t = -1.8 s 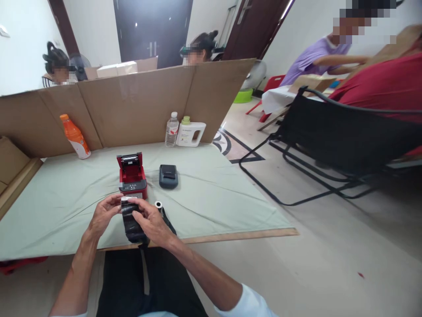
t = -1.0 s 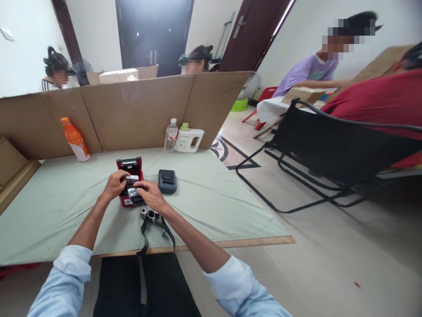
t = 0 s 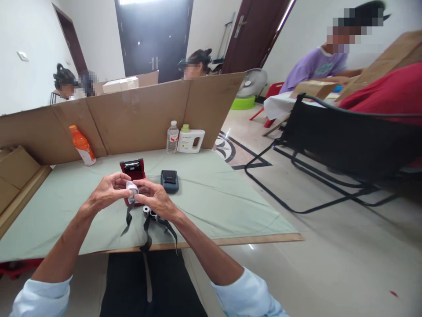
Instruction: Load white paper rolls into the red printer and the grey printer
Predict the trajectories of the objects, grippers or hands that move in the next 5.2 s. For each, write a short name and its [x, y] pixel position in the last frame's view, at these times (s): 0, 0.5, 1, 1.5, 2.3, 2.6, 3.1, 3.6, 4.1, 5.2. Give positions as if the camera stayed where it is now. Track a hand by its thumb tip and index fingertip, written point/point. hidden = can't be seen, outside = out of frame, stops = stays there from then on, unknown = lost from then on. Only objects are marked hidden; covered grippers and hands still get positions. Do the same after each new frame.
white paper roll with black tail: [132, 189] [133, 184] [136, 195] [136, 212] [142, 209] [144, 209] [143, 219] [140, 219] [144, 216] [152, 213]
left hand: [135, 193]/[132, 184] [133, 188]/[127, 179] [135, 202]/[129, 180] [133, 220]/[145, 194] [147, 216]/[143, 189] [148, 219]/[147, 190] [148, 233]/[152, 202] [148, 234]/[155, 202] [149, 233]/[157, 199] [151, 223]/[156, 195]
right hand: [133, 197]/[131, 185] [134, 191]/[133, 180] [143, 193]/[133, 202] [141, 205]/[133, 212] [148, 203]/[139, 213] [149, 204]/[140, 213] [146, 212]/[141, 219] [146, 212]/[141, 219] [149, 209]/[142, 216] [154, 201]/[146, 215]

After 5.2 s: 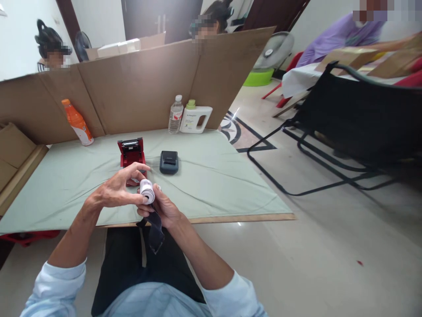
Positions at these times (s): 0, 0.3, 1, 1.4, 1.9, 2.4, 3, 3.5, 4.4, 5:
white paper roll with black tail: [147, 192] [139, 197] [135, 198] [133, 198] [135, 195] [134, 201] [135, 203] [135, 202] [140, 196] [143, 190]
left hand: [146, 201]/[152, 174] [135, 205]/[151, 178] [128, 203]/[148, 182] [128, 206]/[144, 181] [131, 214]/[133, 173] [130, 212]/[141, 186] [138, 217]/[145, 186] [139, 218]/[149, 184] [144, 206]/[141, 176] [142, 193]/[137, 173]
right hand: [149, 180]/[141, 193] [143, 186]/[139, 199] [140, 194]/[141, 206] [140, 202]/[137, 205] [142, 201]/[141, 206] [141, 204]/[144, 213] [139, 201]/[142, 213] [142, 198]/[142, 211] [146, 192]/[143, 207] [151, 187]/[144, 201]

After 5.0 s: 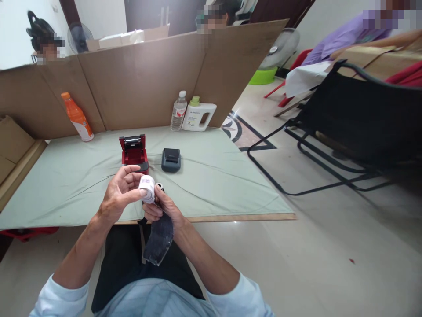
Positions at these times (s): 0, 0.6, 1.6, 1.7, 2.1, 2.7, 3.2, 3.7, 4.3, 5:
white paper roll with black tail: [147, 188] [146, 188] [136, 202] [135, 202] [135, 208] [135, 208] [134, 207] [133, 212] stops
left hand: [147, 191]/[140, 170] [145, 193]/[141, 171] [133, 213]/[146, 185] [130, 209]/[149, 190] [131, 212]/[146, 191] [131, 210]/[140, 200] [132, 211]/[140, 196] [128, 212]/[148, 201] [126, 221]/[147, 193] [126, 213]/[147, 202]
right hand: [155, 185]/[147, 199] [154, 184]/[147, 200] [142, 196]/[142, 206] [139, 198]/[142, 208] [137, 209]/[138, 211] [131, 214]/[141, 216] [133, 212]/[140, 212] [134, 207]/[141, 213] [134, 209]/[140, 217] [130, 206]/[131, 209]

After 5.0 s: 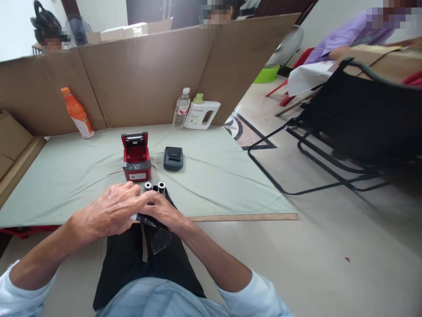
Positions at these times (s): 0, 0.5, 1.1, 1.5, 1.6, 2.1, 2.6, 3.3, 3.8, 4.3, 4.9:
white paper roll with black tail: [134, 215] [138, 202] [137, 204] [144, 195] [140, 202] [144, 194] [141, 193] [137, 195] [142, 192] [143, 190] [146, 192]
left hand: [130, 213]/[151, 202] [140, 218]/[151, 183] [137, 220]/[150, 187] [145, 213]/[147, 177] [140, 217]/[151, 183] [145, 213]/[151, 175] [144, 208]/[149, 179] [139, 208]/[149, 183] [141, 207]/[150, 176] [147, 206]/[153, 176] [149, 205]/[155, 177]
right hand: [134, 205]/[134, 209] [140, 198]/[144, 210] [139, 204]/[142, 214] [149, 194]/[143, 207] [144, 199]/[143, 211] [148, 190]/[142, 205] [145, 193]/[143, 207] [141, 193]/[146, 203] [147, 188]/[146, 202] [148, 186]/[146, 201] [151, 185]/[147, 201]

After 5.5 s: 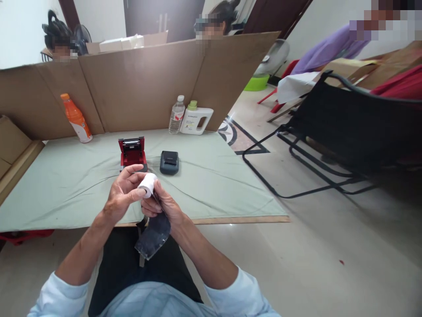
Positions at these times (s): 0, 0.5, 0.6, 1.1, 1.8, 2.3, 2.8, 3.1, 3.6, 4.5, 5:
white paper roll with black tail: [147, 185] [145, 195] [146, 194] [140, 198] [144, 195] [143, 190] [126, 179] [132, 155] [134, 159] [134, 161] [134, 163]
left hand: [145, 191]/[143, 168] [145, 211]/[153, 174] [146, 211]/[149, 172] [141, 214]/[151, 182] [142, 211]/[140, 175] [143, 203]/[142, 175] [119, 185]/[129, 176] [124, 158]/[133, 154] [125, 160]/[135, 156] [126, 159]/[133, 158] [122, 153]/[124, 143]
right hand: [155, 178]/[144, 192] [151, 191]/[148, 206] [152, 191]/[149, 204] [143, 193]/[146, 208] [150, 194]/[145, 206] [147, 187]/[143, 200] [132, 195]/[129, 197] [136, 175]/[136, 164] [136, 174]/[133, 172] [134, 174]/[130, 171] [145, 181]/[141, 175]

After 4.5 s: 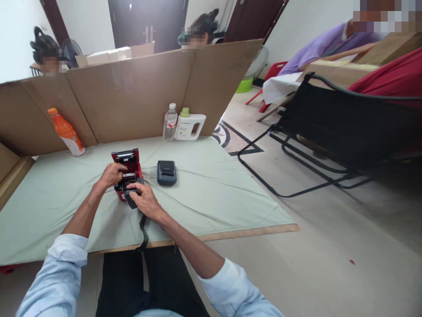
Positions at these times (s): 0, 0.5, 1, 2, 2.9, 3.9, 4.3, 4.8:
red printer with black lid: [129, 176] [128, 181] [128, 181] [125, 181] [82, 185] [81, 189] stops
small grey printer: [166, 173] [166, 173] [166, 173] [166, 173] [166, 173] [162, 172] [132, 183] [132, 183]
left hand: [120, 174]/[128, 172] [116, 169]/[118, 157] [121, 197]/[119, 176] [122, 195]/[117, 176] [81, 201]/[73, 183] [158, 184]/[161, 176] [126, 195]/[125, 182] [128, 194]/[126, 185]
right hand: [129, 193]/[125, 189] [142, 200]/[137, 193] [140, 190]/[136, 179] [137, 187]/[130, 178] [91, 197]/[88, 187] [165, 174]/[165, 176] [141, 184]/[137, 183] [140, 192]/[138, 182]

